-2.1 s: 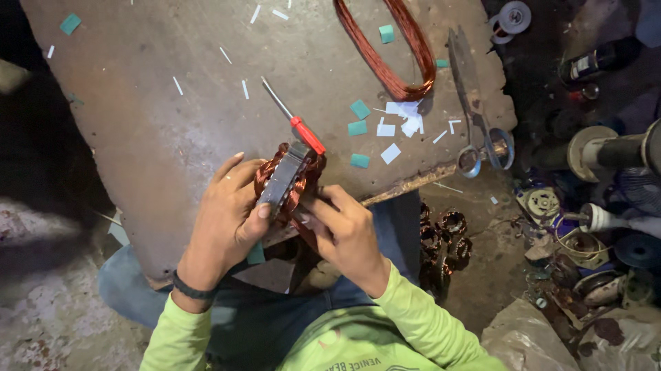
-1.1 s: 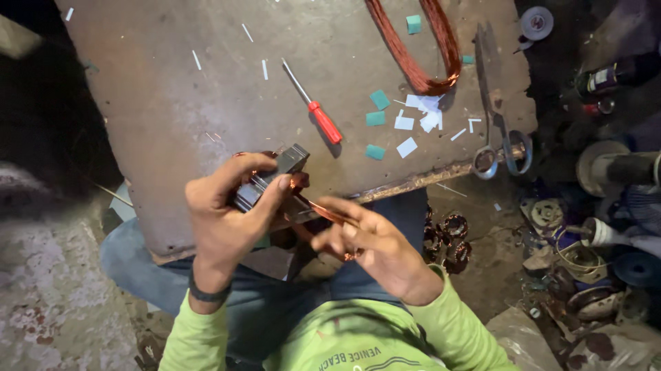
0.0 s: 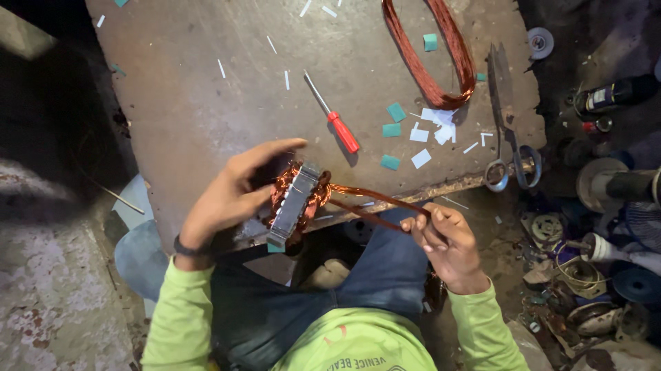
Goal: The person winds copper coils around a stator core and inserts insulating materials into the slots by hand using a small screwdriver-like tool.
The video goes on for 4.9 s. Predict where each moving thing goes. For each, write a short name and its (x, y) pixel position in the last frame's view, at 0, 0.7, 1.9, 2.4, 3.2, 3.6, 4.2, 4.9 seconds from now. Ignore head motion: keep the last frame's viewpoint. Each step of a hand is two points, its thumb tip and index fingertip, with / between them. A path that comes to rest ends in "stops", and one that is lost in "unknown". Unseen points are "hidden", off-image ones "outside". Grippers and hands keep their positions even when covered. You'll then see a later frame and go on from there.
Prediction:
steel stator core with copper windings: (293, 205) (297, 200) (303, 203) (306, 200) (305, 210) (314, 207) (312, 202) (311, 202)
left hand: (277, 193)/(298, 147) (299, 183)/(304, 145) (347, 237)/(360, 230) (338, 227)/(352, 202) (309, 249)/(275, 203) (297, 208)/(313, 203) (290, 216)/(312, 204) (291, 212)/(302, 207)
right hand: (439, 209)/(422, 224) (447, 214)/(425, 223) (352, 211)/(353, 182) (345, 225)/(328, 186) (342, 214)/(322, 170) (338, 205)/(321, 169) (363, 246)/(345, 235) (360, 200)/(339, 192)

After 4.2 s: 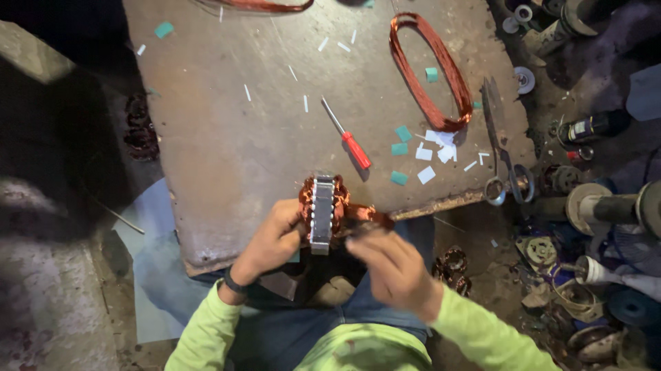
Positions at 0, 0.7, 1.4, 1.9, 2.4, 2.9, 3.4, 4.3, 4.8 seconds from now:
steel stator core with copper windings: (322, 213) (321, 213) (312, 217) stops
white insulating paper piece: (426, 175) (426, 175) (426, 175) (426, 175) (426, 175) (426, 175) (426, 175) (426, 175) (423, 192)
left hand: (300, 227)/(322, 215) (303, 222)/(313, 217) (300, 219)/(301, 208) (295, 216)/(298, 202) (296, 221)/(300, 207) stops
right hand: (370, 255)/(355, 242) (366, 213)/(348, 205) (352, 220)/(349, 212) (349, 216)/(345, 209) (347, 214)/(350, 212) (348, 218)/(342, 210) (349, 214)/(344, 210) (356, 233)/(341, 219) (431, 203)/(419, 192)

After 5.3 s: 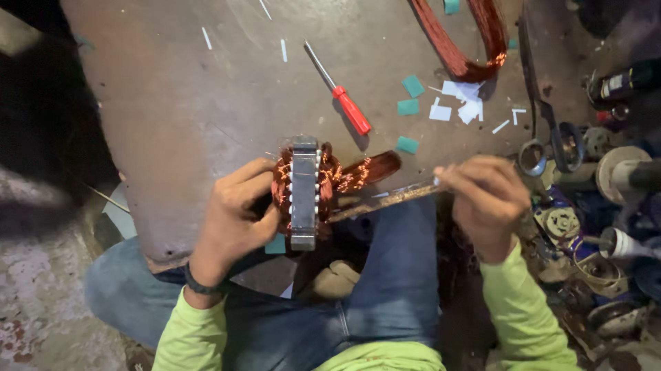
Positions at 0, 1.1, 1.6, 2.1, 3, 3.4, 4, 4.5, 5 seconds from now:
steel stator core with copper windings: (304, 193) (310, 194) (309, 193) (308, 190) (315, 192) (311, 161) stops
left hand: (282, 198)/(287, 183) (284, 191)/(282, 186) (283, 194)/(283, 183) (280, 193)/(280, 184) (284, 200)/(289, 189) (279, 173)/(296, 162) (294, 164)/(300, 177) (281, 172)/(285, 162) (277, 179)/(287, 163)
right hand: (447, 178)/(435, 168) (350, 199)/(349, 191) (342, 196)/(344, 188) (345, 186)/(352, 186) (306, 226)/(297, 197) (331, 187)/(306, 179) (352, 173)/(357, 128) (343, 181)/(345, 172) (342, 180)/(347, 171)

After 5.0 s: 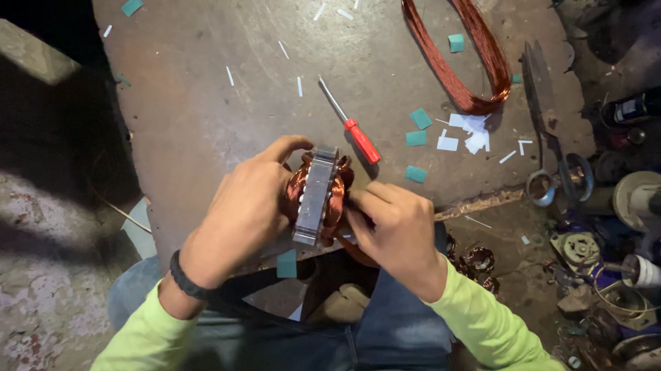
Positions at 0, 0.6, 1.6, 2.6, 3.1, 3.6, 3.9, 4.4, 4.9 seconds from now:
left hand: (286, 208)/(296, 193) (304, 209)/(302, 194) (299, 216)/(308, 188) (298, 202)/(303, 188) (298, 209)/(296, 194) (294, 199)/(288, 195) (293, 203)/(286, 194) (293, 196)/(289, 195) (294, 194)/(290, 192)
right hand: (347, 210)/(351, 201) (347, 212)/(348, 202) (346, 211)/(350, 205) (345, 214)/(345, 208) (336, 235)/(332, 218) (338, 234)/(329, 213) (336, 233)/(328, 211) (339, 235)/(342, 221) (361, 211)/(364, 197)

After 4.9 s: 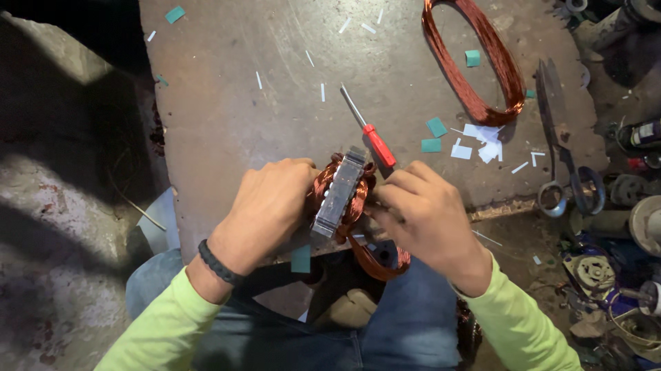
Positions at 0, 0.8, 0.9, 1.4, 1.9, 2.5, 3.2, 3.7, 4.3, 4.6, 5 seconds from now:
steel stator core with copper windings: (340, 194) (343, 193) (342, 192) (343, 194) (338, 196) (324, 212) (327, 210) stops
left hand: (312, 193)/(308, 191) (313, 189)/(311, 191) (313, 191)/(311, 193) (314, 193)/(313, 197) (320, 197)/(322, 198) (310, 196)/(309, 179) (315, 199)/(317, 183) (317, 201)/(319, 181) (316, 205)/(321, 185) stops
right hand: (375, 213)/(379, 199) (366, 213)/(370, 202) (368, 213)/(380, 202) (364, 202)/(383, 194) (350, 230)/(333, 198) (328, 262)/(338, 239) (393, 178)/(403, 207) (388, 171)/(402, 201) (370, 210)/(365, 206) (365, 217)/(363, 211) (360, 231)/(355, 221)

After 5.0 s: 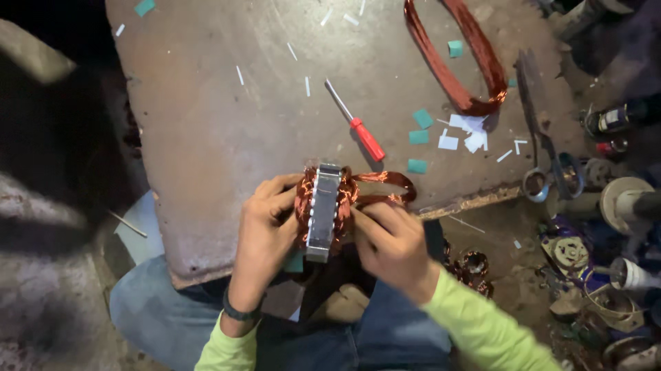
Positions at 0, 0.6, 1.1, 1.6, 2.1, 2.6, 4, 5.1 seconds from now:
left hand: (310, 201)/(315, 182) (309, 204)/(313, 184) (311, 206)/(314, 184) (309, 205)/(312, 185) (306, 206)/(311, 184) (307, 205)/(312, 185) (309, 203)/(313, 181) (322, 223)/(328, 215)
right hand: (355, 226)/(350, 216) (410, 176)/(384, 165) (429, 195)/(397, 172) (420, 186)/(398, 167) (415, 189)/(394, 169) (412, 190)/(393, 172) (387, 216)/(373, 205) (351, 234)/(354, 225)

